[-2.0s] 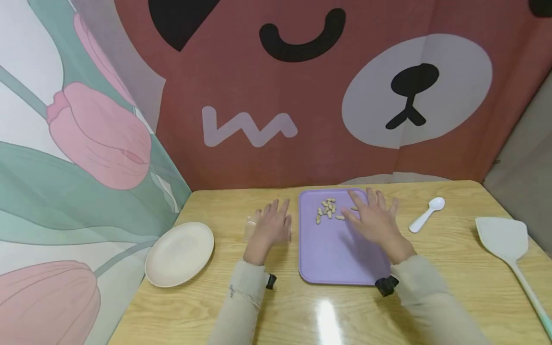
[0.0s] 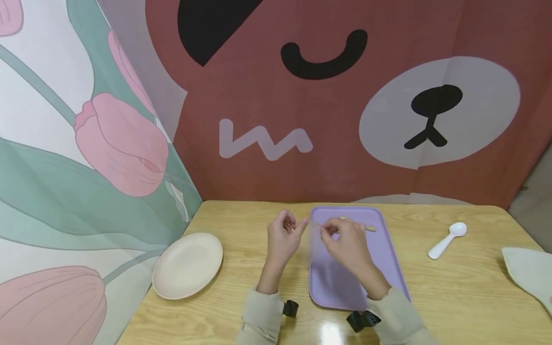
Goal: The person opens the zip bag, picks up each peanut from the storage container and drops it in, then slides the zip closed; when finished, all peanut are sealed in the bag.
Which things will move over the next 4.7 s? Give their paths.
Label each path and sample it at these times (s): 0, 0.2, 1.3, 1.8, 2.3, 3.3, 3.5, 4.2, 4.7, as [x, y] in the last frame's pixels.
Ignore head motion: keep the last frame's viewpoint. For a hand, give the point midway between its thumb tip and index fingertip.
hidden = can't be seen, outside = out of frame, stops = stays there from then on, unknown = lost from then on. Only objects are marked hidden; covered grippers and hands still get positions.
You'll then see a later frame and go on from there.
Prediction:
clear zip bag: [308, 241] [308, 241] [315, 244] [318, 229] [315, 235] [304, 238] [299, 239] stops
peanut: [371, 228] [371, 228] [371, 228] [371, 228] [371, 228] [371, 228] [370, 228] [367, 227] [354, 217]
left hand: [304, 222] [304, 219] [315, 230] [310, 228] [320, 230] [309, 227] stops
right hand: [324, 231] [323, 227] [321, 228] [333, 221] [325, 226] [323, 224] [345, 214] [371, 229] [355, 218]

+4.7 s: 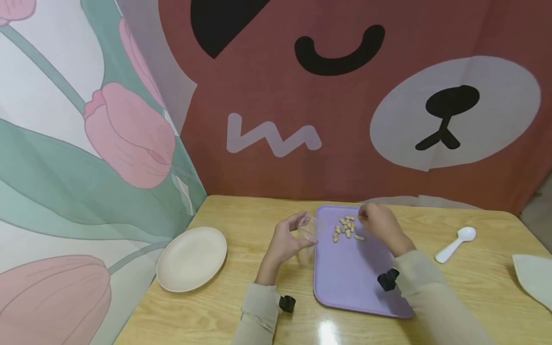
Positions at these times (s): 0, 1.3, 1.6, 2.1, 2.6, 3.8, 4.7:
peanut: [359, 238] hidden hidden [357, 235] [358, 236] [305, 220] hidden
right hand: [363, 219] [308, 226] [321, 221] [355, 234] [360, 238] [308, 219] [325, 215]

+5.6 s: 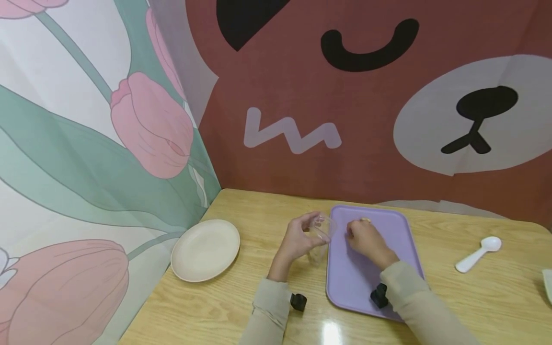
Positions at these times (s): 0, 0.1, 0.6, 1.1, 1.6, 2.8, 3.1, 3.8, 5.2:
peanut: [348, 236] [348, 236] [340, 231] [331, 226] [321, 221] hidden hidden hidden hidden
peanut: hidden hidden hidden hidden hidden hidden hidden [362, 233] [323, 221]
right hand: [354, 237] [353, 238] [353, 233] [332, 212] [321, 220] [358, 222] [363, 233] [365, 237] [325, 221]

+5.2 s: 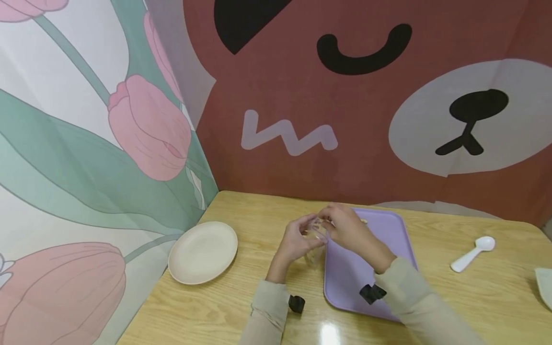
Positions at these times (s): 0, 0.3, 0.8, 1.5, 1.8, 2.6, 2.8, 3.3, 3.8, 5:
peanut: hidden hidden hidden [365, 230] [365, 230] [367, 227] [365, 223] [335, 211] [320, 220] hidden
right hand: [322, 222] [319, 223] [317, 227] [361, 215] [369, 229] [370, 230] [368, 227] [335, 215] [320, 222] [340, 216]

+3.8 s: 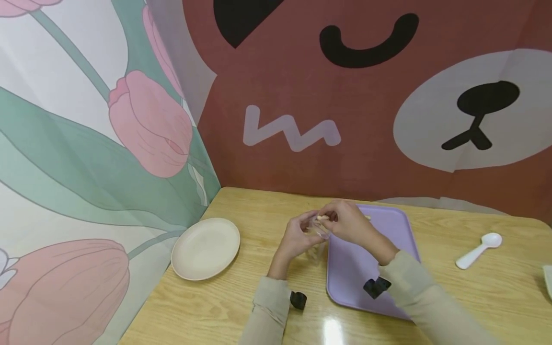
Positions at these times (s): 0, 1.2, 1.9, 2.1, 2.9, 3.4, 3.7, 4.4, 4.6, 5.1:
peanut: hidden hidden [350, 225] [350, 225] [352, 218] [334, 219] [321, 219] hidden hidden hidden
right hand: [322, 219] [343, 213] [355, 226] [356, 225] [354, 220] [339, 210] [324, 218] [318, 222] [317, 222] [352, 209]

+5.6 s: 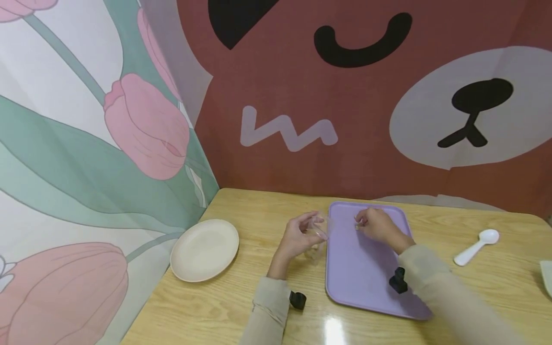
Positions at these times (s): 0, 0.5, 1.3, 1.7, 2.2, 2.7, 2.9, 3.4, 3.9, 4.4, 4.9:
peanut: [357, 227] [356, 226] [338, 212] [320, 219] [315, 222] hidden hidden hidden hidden hidden hidden
peanut: hidden hidden hidden hidden hidden hidden hidden [363, 215] [363, 216] [365, 217] [334, 208]
right hand: [360, 226] [357, 228] [338, 213] [324, 220] [319, 224] [322, 218] [336, 209] [363, 216] [366, 220] [367, 218] [339, 209]

